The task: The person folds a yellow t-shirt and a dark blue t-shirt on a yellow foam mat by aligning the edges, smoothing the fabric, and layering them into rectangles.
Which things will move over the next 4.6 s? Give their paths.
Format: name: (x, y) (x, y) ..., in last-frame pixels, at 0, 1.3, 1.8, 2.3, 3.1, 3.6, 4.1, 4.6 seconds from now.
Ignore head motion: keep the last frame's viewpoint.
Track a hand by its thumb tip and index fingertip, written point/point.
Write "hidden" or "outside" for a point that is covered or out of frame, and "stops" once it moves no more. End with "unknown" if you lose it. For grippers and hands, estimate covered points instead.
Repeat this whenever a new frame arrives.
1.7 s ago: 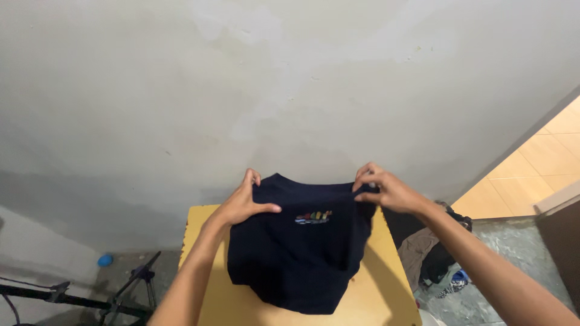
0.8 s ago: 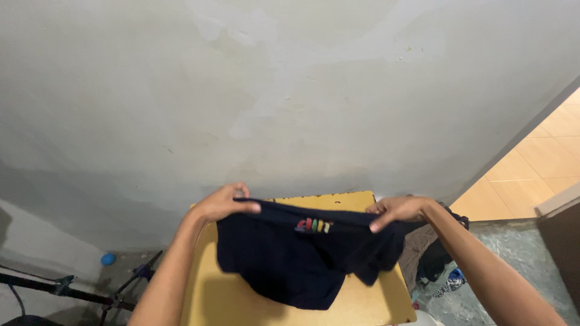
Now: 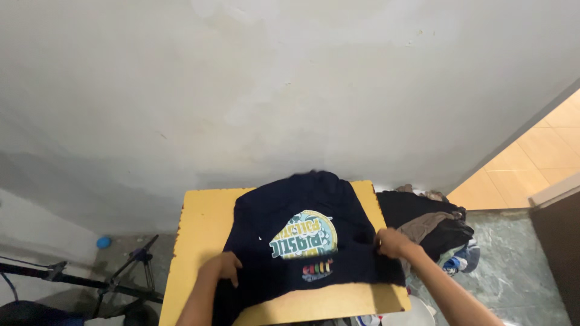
dark blue t-shirt: (304, 237) (306, 188) (309, 248) (309, 141) (316, 179) (310, 222) (309, 200) (273, 205)
left hand: (231, 289)/(237, 270) (217, 149)/(214, 146) (229, 301)/(229, 301) (194, 140)/(194, 94) (227, 143)/(239, 115) (224, 258)/(226, 264) (265, 242)/(249, 236) (260, 196)/(266, 191)
right hand: (380, 257)/(378, 250) (391, 160)/(383, 147) (396, 243)/(386, 240) (437, 123)/(422, 94) (430, 154)/(413, 131) (402, 237)/(396, 232) (374, 127)/(370, 107) (276, 223)/(278, 207)

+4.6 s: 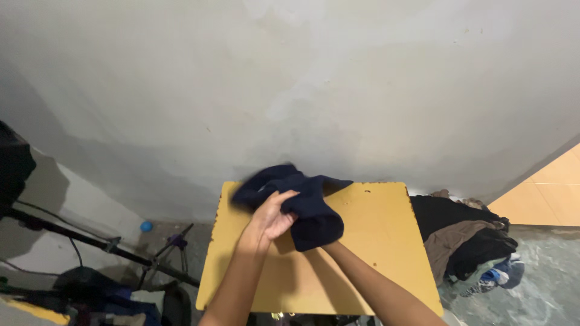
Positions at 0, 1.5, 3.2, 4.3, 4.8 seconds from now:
dark blue t-shirt: (304, 201) (305, 155) (312, 210) (320, 223) (317, 223)
left hand: (293, 191)/(299, 186) (202, 93)/(205, 95) (219, 205)/(219, 199) (227, 266)/(211, 282) (222, 269)/(221, 275)
right hand: (304, 219)/(308, 203) (433, 125)/(434, 116) (415, 186)/(413, 186) (445, 263)/(438, 248) (439, 268)/(441, 258)

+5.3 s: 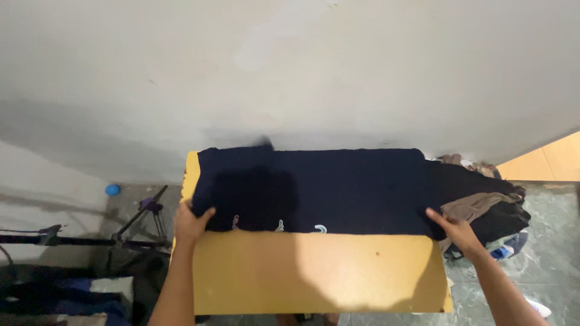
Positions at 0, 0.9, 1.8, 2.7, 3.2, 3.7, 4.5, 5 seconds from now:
dark blue t-shirt: (313, 190) (339, 165) (338, 178) (349, 213) (332, 204) (331, 128) (311, 196) (310, 202)
left hand: (210, 207)/(188, 203) (96, 154)/(103, 152) (54, 149)/(67, 140) (77, 172)/(83, 152) (137, 166)/(134, 156) (58, 72)/(51, 56) (196, 219)/(178, 219) (307, 225)/(301, 205)
right hand: (431, 214)/(437, 226) (552, 134)/(536, 138) (575, 135)/(558, 138) (578, 166)/(551, 165) (538, 162)/(546, 159) outside (454, 227)/(460, 239) (333, 232)/(343, 210)

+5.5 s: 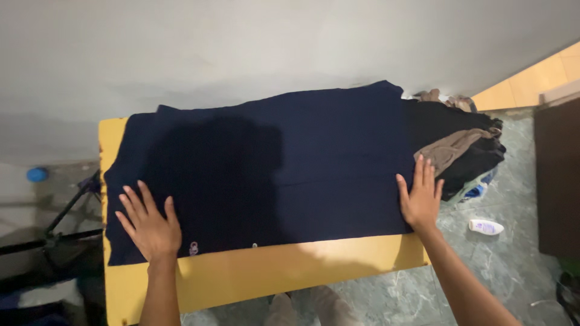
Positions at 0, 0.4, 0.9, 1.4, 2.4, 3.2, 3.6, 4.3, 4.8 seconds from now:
dark blue t-shirt: (267, 174) (285, 175) (301, 186) (308, 186) (291, 178) (289, 183) (284, 188) (260, 192) (273, 179)
left hand: (173, 195)/(142, 180) (150, 219)/(116, 215) (161, 238)/(143, 238) (207, 137)/(186, 127) (154, 233)/(141, 242) (156, 189)/(152, 197) (205, 199)/(191, 185) (285, 234)/(270, 197) (288, 236)/(273, 199)
right hand: (395, 178)/(418, 155) (271, 213)/(283, 178) (213, 262)/(209, 218) (272, 146)/(293, 132) (254, 247)/(252, 232) (251, 192)/(262, 202) (226, 211)/(231, 183) (370, 194)/(399, 170) (374, 201)/(402, 177)

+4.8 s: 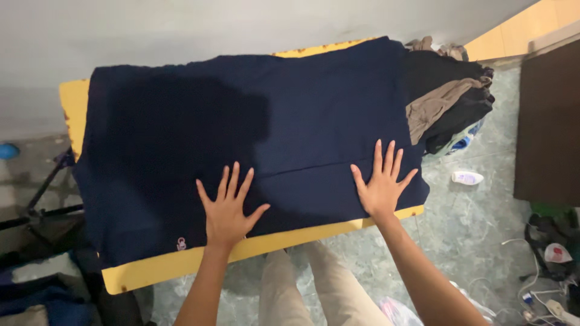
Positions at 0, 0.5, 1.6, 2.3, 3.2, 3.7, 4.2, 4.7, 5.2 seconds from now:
dark blue t-shirt: (249, 149) (253, 171) (259, 161) (263, 178) (257, 177) (272, 186) (278, 189) (276, 189) (272, 187)
left hand: (268, 205)/(250, 170) (275, 208)/(254, 174) (232, 98)/(224, 89) (242, 181)/(247, 158) (295, 138)/(286, 108) (126, 150)/(102, 137) (128, 142)/(136, 136) (182, 154)/(159, 133) (167, 215)/(146, 208)
right hand: (353, 167)/(381, 142) (351, 174)/(376, 144) (388, 87)/(386, 71) (422, 160)/(417, 141) (358, 124)/(377, 107) (225, 118)/(232, 103) (198, 226)/(172, 190) (226, 171)/(227, 135) (249, 236)/(246, 202)

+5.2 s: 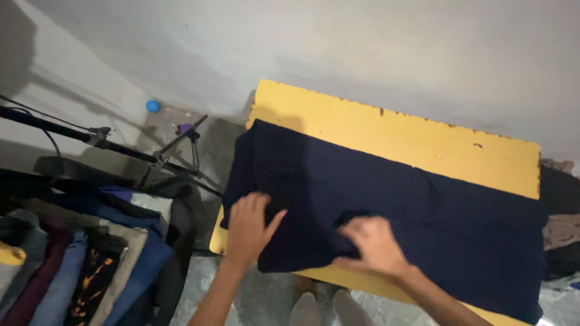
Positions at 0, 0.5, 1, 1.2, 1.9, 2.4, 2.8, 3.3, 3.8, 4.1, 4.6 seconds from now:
dark blue t-shirt: (381, 222) (381, 220) (377, 216) (378, 216) (337, 208) (336, 209) (333, 208) (359, 212) (335, 200) (311, 191) (310, 197)
left hand: (281, 209)/(265, 196) (270, 240)/(262, 243) (296, 171)/(288, 157) (304, 181)/(292, 156) (417, 203)/(401, 160) (447, 239)/(447, 202) (449, 239)/(446, 201) (433, 207)/(419, 182) (263, 166)/(287, 161) (259, 171)/(250, 164) (308, 182)/(283, 163)
right hand: (339, 258)/(346, 226) (329, 256)/(327, 247) (323, 179)/(331, 157) (312, 197)/(318, 167) (512, 229)/(498, 239) (502, 236)/(482, 240) (501, 238)/(478, 244) (518, 221)/(524, 222) (295, 178)/(314, 144) (295, 203)/(307, 175) (377, 201)/(403, 195)

